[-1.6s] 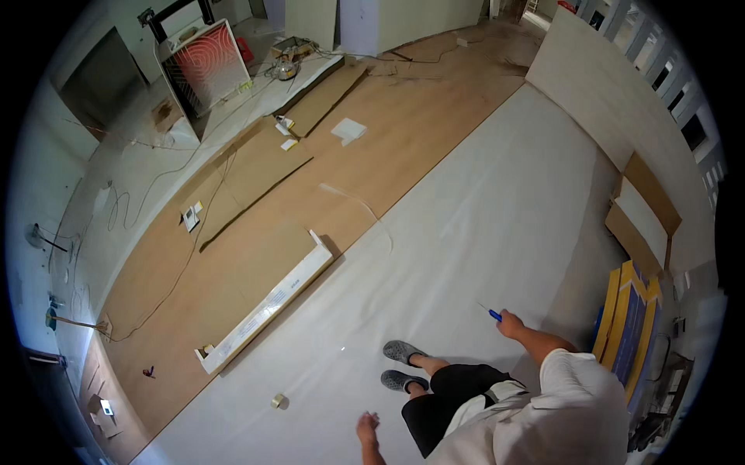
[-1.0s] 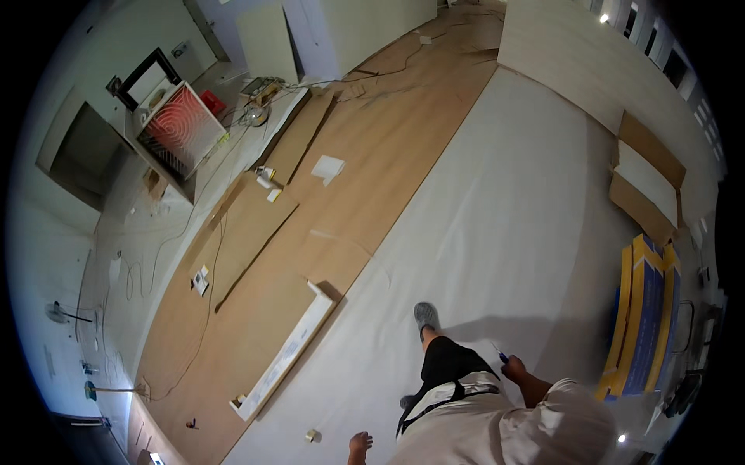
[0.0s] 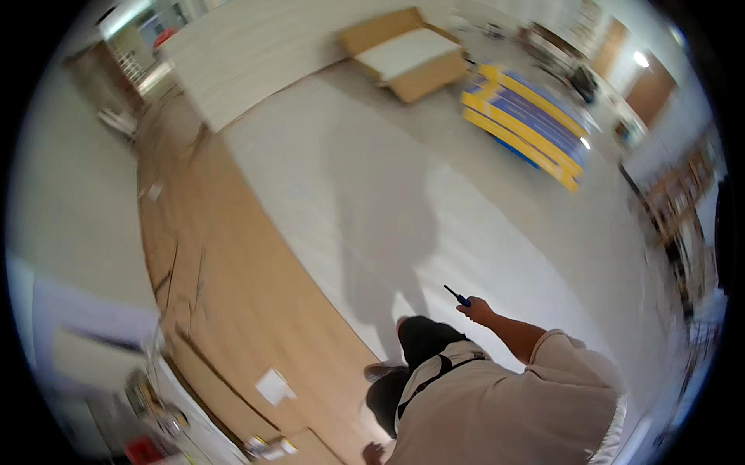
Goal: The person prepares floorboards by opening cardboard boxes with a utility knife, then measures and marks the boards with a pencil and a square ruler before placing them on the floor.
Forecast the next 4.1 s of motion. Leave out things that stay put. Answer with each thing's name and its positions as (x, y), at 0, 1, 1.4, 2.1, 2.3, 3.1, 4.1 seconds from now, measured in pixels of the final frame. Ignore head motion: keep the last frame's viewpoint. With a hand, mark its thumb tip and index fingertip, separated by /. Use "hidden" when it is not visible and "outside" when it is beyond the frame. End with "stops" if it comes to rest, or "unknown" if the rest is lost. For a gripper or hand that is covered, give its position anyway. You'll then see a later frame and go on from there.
blue utility knife: (461, 300) (479, 257) (488, 272) (531, 242) (568, 196) (578, 198) (593, 194)
blue and yellow floorboard box: (520, 136) (520, 136) (520, 136) (520, 136) (520, 136) (520, 136) (538, 173)
left hand: (341, 420)/(346, 416) (289, 279)/(291, 284) (349, 174)/(346, 175) (434, 152)/(429, 157) (450, 127)/(447, 132) (522, 105)/(518, 107) (534, 125)/(531, 122)
right hand: (457, 309)/(467, 310) (470, 263)/(474, 267) (484, 273)/(481, 276) (523, 240)/(522, 244) (563, 194)/(562, 198) (572, 193)/(571, 195) (591, 190)/(589, 196)

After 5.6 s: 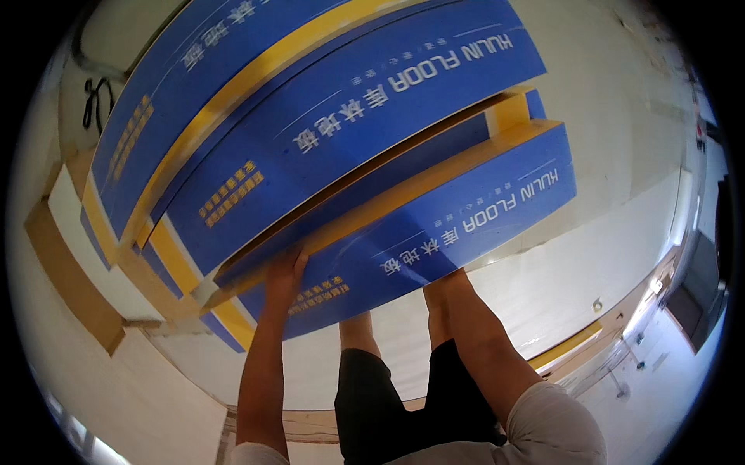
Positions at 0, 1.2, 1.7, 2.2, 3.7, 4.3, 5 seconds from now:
blue utility knife: hidden (472, 244) (596, 198) (596, 124) (580, 86) (602, 105) (577, 138)
blue and yellow floorboard box: (402, 238) (389, 222) (384, 226) (362, 243) (367, 218) (414, 199) (409, 202)
left hand: (302, 258)/(299, 251) (288, 288)/(262, 267) (214, 310)/(197, 311) (179, 310)/(193, 309) (188, 307)/(190, 318) (193, 309)/(200, 317) (287, 263)/(255, 268)
right hand: (461, 223)/(444, 218) (496, 219)/(470, 231) (590, 188)/(584, 185) (587, 119)/(582, 121) (567, 82)/(572, 103) (593, 99)/(583, 114) (576, 145)/(576, 148)

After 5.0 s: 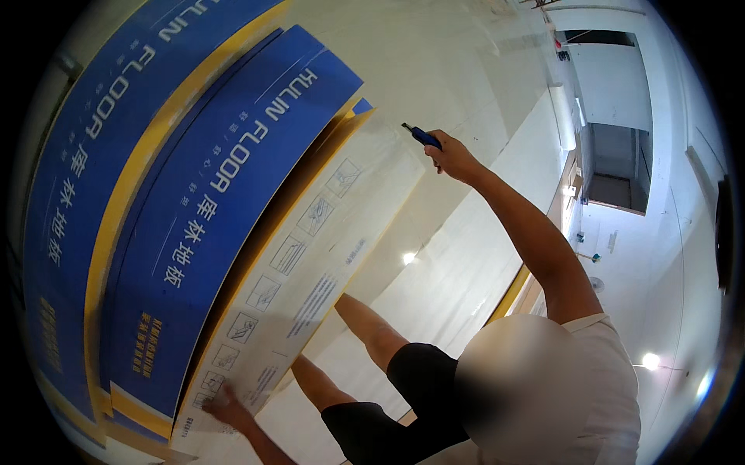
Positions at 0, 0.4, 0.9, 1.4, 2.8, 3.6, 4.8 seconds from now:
blue utility knife: (424, 137) (405, 128) (438, 171) (377, 204) (223, 436) (261, 360) (405, 240)
blue and yellow floorboard box: (297, 267) (291, 271) (288, 276) (265, 286) (265, 286) (265, 286) (302, 270)
left hand: (225, 379)/(204, 395) (233, 373)/(201, 396) (230, 369)/(200, 395) (303, 434)/(284, 434) (328, 434)/(328, 437) (317, 431)/(304, 432) (346, 362)/(325, 359)
right hand: (425, 146)/(427, 146) (411, 136)/(419, 137) (441, 180)/(446, 180) (372, 204)/(370, 221) (233, 444)/(236, 436) (283, 361)/(271, 353) (416, 246)/(415, 236)

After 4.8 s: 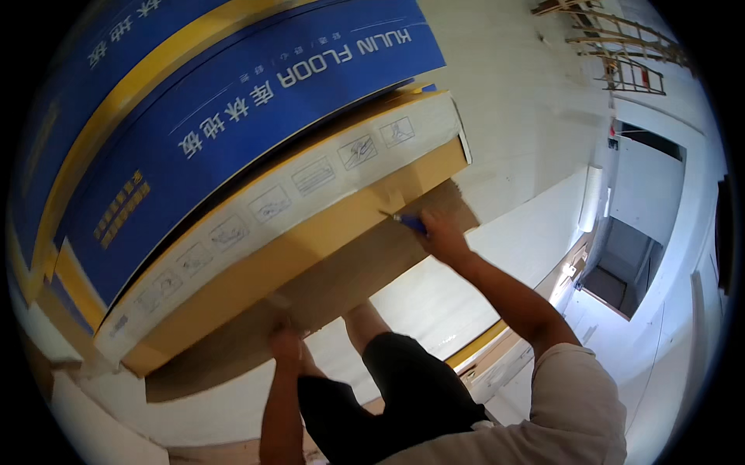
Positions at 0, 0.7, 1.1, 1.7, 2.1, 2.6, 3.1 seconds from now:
blue utility knife: (412, 223) (413, 195) (434, 240) (181, 187) (195, 238) (284, 394) (263, 464)
blue and yellow floorboard box: (297, 227) (264, 196) stops
wooden floorboard: (305, 248) (303, 265) (301, 279) (272, 345) (282, 399) (263, 437) outside
left hand: (304, 329)/(285, 318) (206, 335)/(211, 319) (224, 345)/(223, 334) (294, 382)/(289, 366) (309, 426)/(302, 409) outside/(299, 452) outside
right hand: (421, 233)/(423, 222) (413, 200)/(423, 180) (424, 241)/(433, 230) (205, 185)/(201, 165) (215, 233)/(206, 212) (298, 387)/(290, 374) (270, 452)/(251, 444)

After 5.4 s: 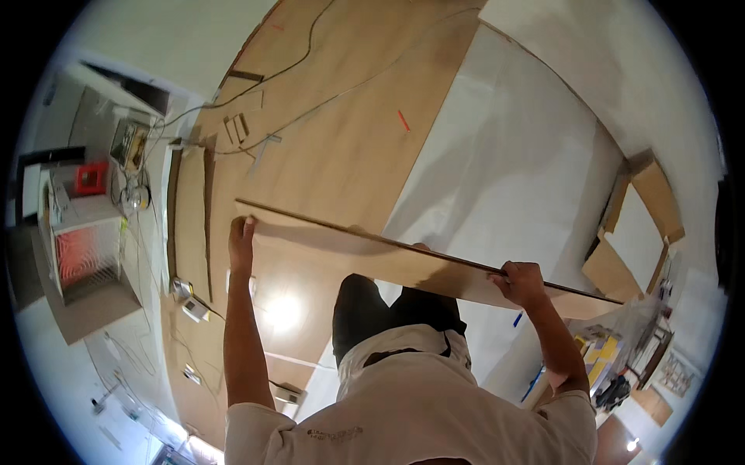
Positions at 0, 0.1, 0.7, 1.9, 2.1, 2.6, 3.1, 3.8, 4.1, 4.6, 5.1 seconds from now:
wooden floorboard: (419, 267) (414, 262) (411, 169) (395, 152) (388, 148) (403, 173) (398, 169) (382, 127) (372, 117) (364, 119) (360, 124)
red pencil: (404, 120) (404, 120) (404, 120) (402, 116) (409, 117) (469, 199) (466, 199) (438, 154) (446, 159) (451, 166) (453, 169)
grey power cable: (332, 99) (332, 99) (332, 99) (332, 99) (332, 99) (327, 81) (327, 83) (326, 80) stops
left hand: (250, 224)/(248, 224) (248, 210)/(247, 216) (297, 119)/(289, 128) (329, 118)/(322, 119) (328, 118)/(325, 110) (307, 102)/(302, 92) (307, 99)/(307, 93) (306, 98)/(301, 99) (309, 107)/(302, 103) stops
right hand: (490, 277)/(507, 275) (489, 271)/(506, 269) (441, 150)/(452, 159) (410, 129)/(413, 125) (417, 129)/(418, 126) (468, 204)/(465, 207) (467, 202)/(464, 203) (435, 159)/(433, 161) (446, 165)/(440, 170) (452, 172)/(448, 172) (455, 176)/(451, 177)

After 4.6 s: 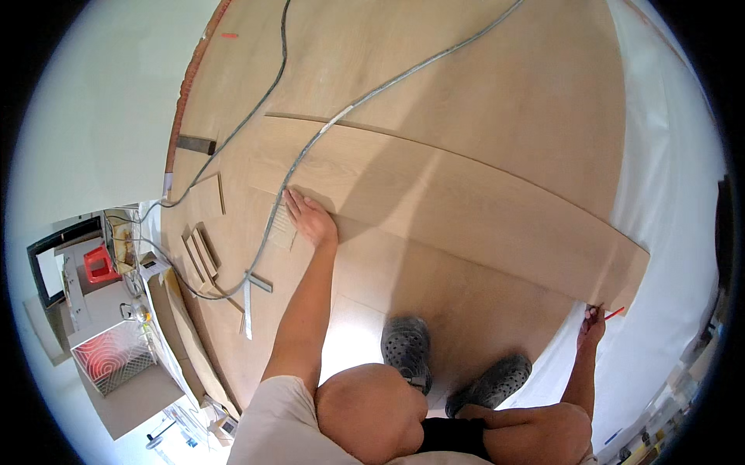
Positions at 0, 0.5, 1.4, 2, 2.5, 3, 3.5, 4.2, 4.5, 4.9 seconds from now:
wooden floorboard: (448, 203) (441, 212) (453, 229) (463, 238) (461, 245) (453, 244) (432, 233) (435, 226) (434, 225) (450, 238)
red pencil: (612, 314) (613, 310) (615, 298) (620, 295) (621, 297) (615, 304) (618, 314) (619, 313) (617, 314) (611, 306)
left hand: (309, 198)/(294, 189) (310, 208)/(296, 197) (297, 209)/(283, 198) (296, 206)/(283, 196) (295, 206)/(281, 196) (292, 209)/(278, 199) (303, 209)/(290, 201) (311, 207)/(291, 198) (308, 209)/(288, 199) (285, 210)/(267, 201)
right hand: (604, 306)/(598, 304) (608, 313)/(602, 314) (606, 310)/(598, 316) (606, 316)/(595, 329) (607, 319)/(597, 330) (603, 319)/(594, 331) (610, 326)/(601, 330) (611, 322)/(600, 331) (610, 321)/(598, 329) (598, 318)/(588, 326)

